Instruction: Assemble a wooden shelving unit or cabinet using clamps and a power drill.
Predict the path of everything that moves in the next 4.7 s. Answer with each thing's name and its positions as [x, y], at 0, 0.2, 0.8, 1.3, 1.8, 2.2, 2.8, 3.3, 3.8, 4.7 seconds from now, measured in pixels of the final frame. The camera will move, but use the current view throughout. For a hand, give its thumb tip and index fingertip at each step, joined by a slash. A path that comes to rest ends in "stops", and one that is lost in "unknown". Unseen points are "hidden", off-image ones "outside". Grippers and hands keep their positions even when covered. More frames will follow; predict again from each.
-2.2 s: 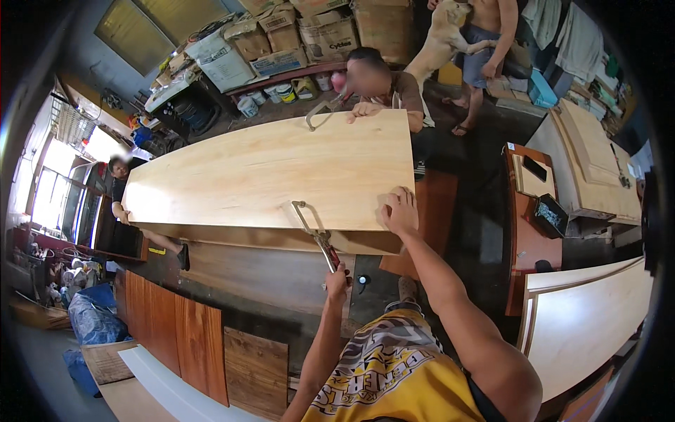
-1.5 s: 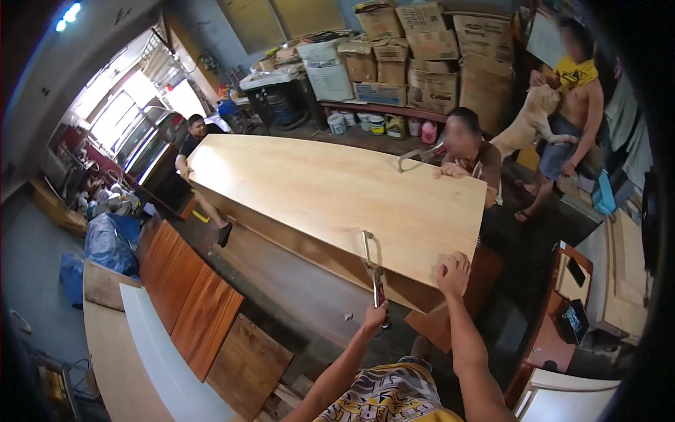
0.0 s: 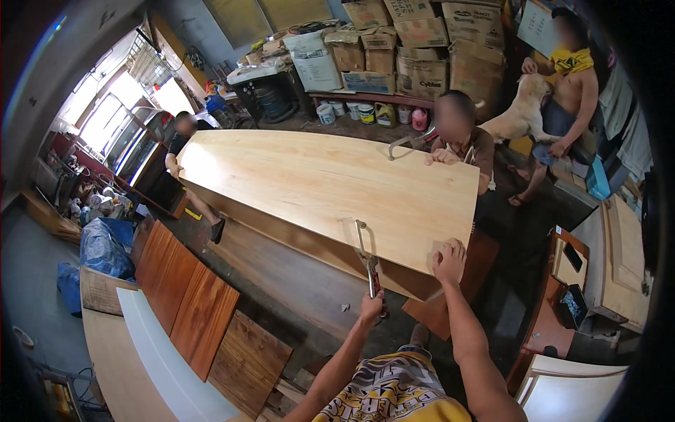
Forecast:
locking C-clamp with red handle: [370, 264] [371, 264] [383, 259] [368, 256] [370, 262] [364, 266] [366, 264] [357, 259] [378, 270] [368, 267]
left hand: [382, 288]/[380, 290] [382, 289]/[382, 292] [390, 277]/[390, 289] [378, 274]/[379, 283] [385, 282]/[386, 288] [371, 281]/[372, 285] [371, 285]/[369, 278] [341, 298]/[340, 278] [368, 290]/[364, 281] [369, 262]/[363, 254]
right hand: [440, 250]/[447, 242] [441, 251]/[448, 242] [450, 254]/[458, 247] [438, 248]/[444, 239] [442, 250]/[449, 242] [437, 250]/[445, 243] [426, 266]/[433, 248] [434, 273]/[435, 263] [439, 267]/[441, 260] [464, 270]/[456, 264]

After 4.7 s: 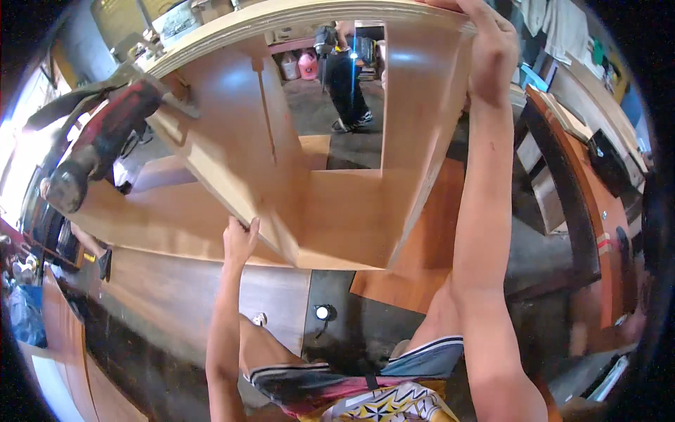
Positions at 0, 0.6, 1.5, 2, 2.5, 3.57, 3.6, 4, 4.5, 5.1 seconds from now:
left hand: [256, 220]/[241, 208] [257, 279]/[242, 263] [255, 295]/[247, 285] [235, 284]/[225, 275] [231, 284]/[227, 278] [247, 282]/[240, 281] [250, 283]/[242, 279] [245, 289]/[236, 279] [238, 299]/[222, 285] [243, 299]/[238, 295]
right hand: outside [478, 3]/[444, 1] outside outside/[432, 1] outside/[430, 0] [442, 17]/[426, 16] [443, 17]/[425, 16] [471, 39]/[424, 5] [490, 40]/[428, 4] [489, 47]/[426, 4]

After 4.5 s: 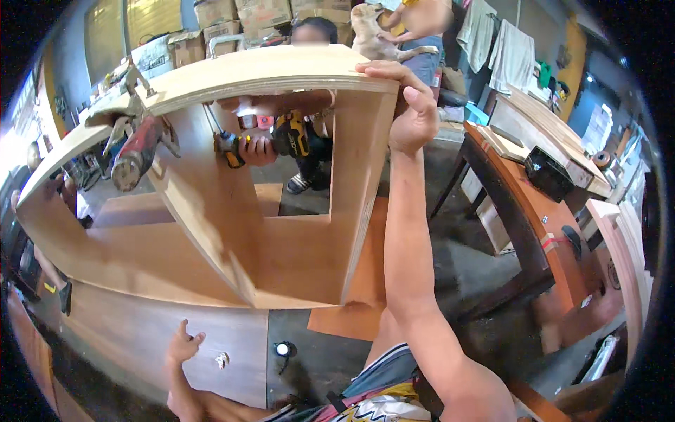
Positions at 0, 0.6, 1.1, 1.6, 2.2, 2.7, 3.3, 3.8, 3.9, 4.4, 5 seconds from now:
left hand: [200, 335]/[183, 322] [205, 336]/[199, 333] [201, 332]/[194, 326] [189, 334]/[182, 328] [190, 343]/[180, 334] [185, 361]/[186, 357] [168, 344]/[173, 348] [168, 334]/[172, 333] [168, 342]/[171, 340] [159, 361]/[164, 351] [176, 339]/[175, 339]
right hand: [410, 93]/[368, 69] [410, 99]/[367, 69] [406, 86]/[368, 72] [391, 76]/[364, 63] [382, 77]/[365, 70] [399, 79]/[360, 76] [373, 87]/[359, 79] [376, 82]/[364, 75] [371, 83]/[357, 76] [380, 83]/[367, 75] [367, 78]/[356, 74]

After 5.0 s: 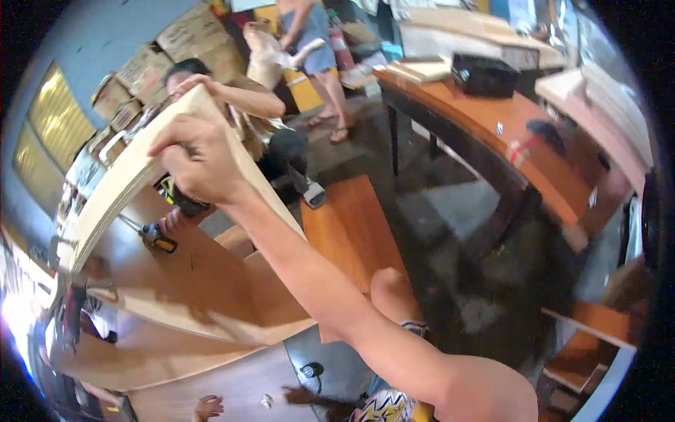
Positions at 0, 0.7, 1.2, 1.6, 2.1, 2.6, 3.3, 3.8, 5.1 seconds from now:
left hand: [213, 403]/[214, 403] [209, 408]/[208, 404] [209, 404]/[210, 405] [209, 401]/[210, 403] [210, 402]/[211, 403] [207, 412]/[204, 408] [201, 403]/[203, 402] [200, 410]/[201, 410] [163, 321]/[161, 330]
right hand: [160, 144]/[148, 150] [175, 131]/[163, 133] [178, 128]/[160, 138] [178, 129]/[158, 134] [177, 143]/[163, 145] [168, 138]/[153, 141] [183, 132]/[163, 137] [173, 141]/[154, 142] [445, 73]/[447, 67]

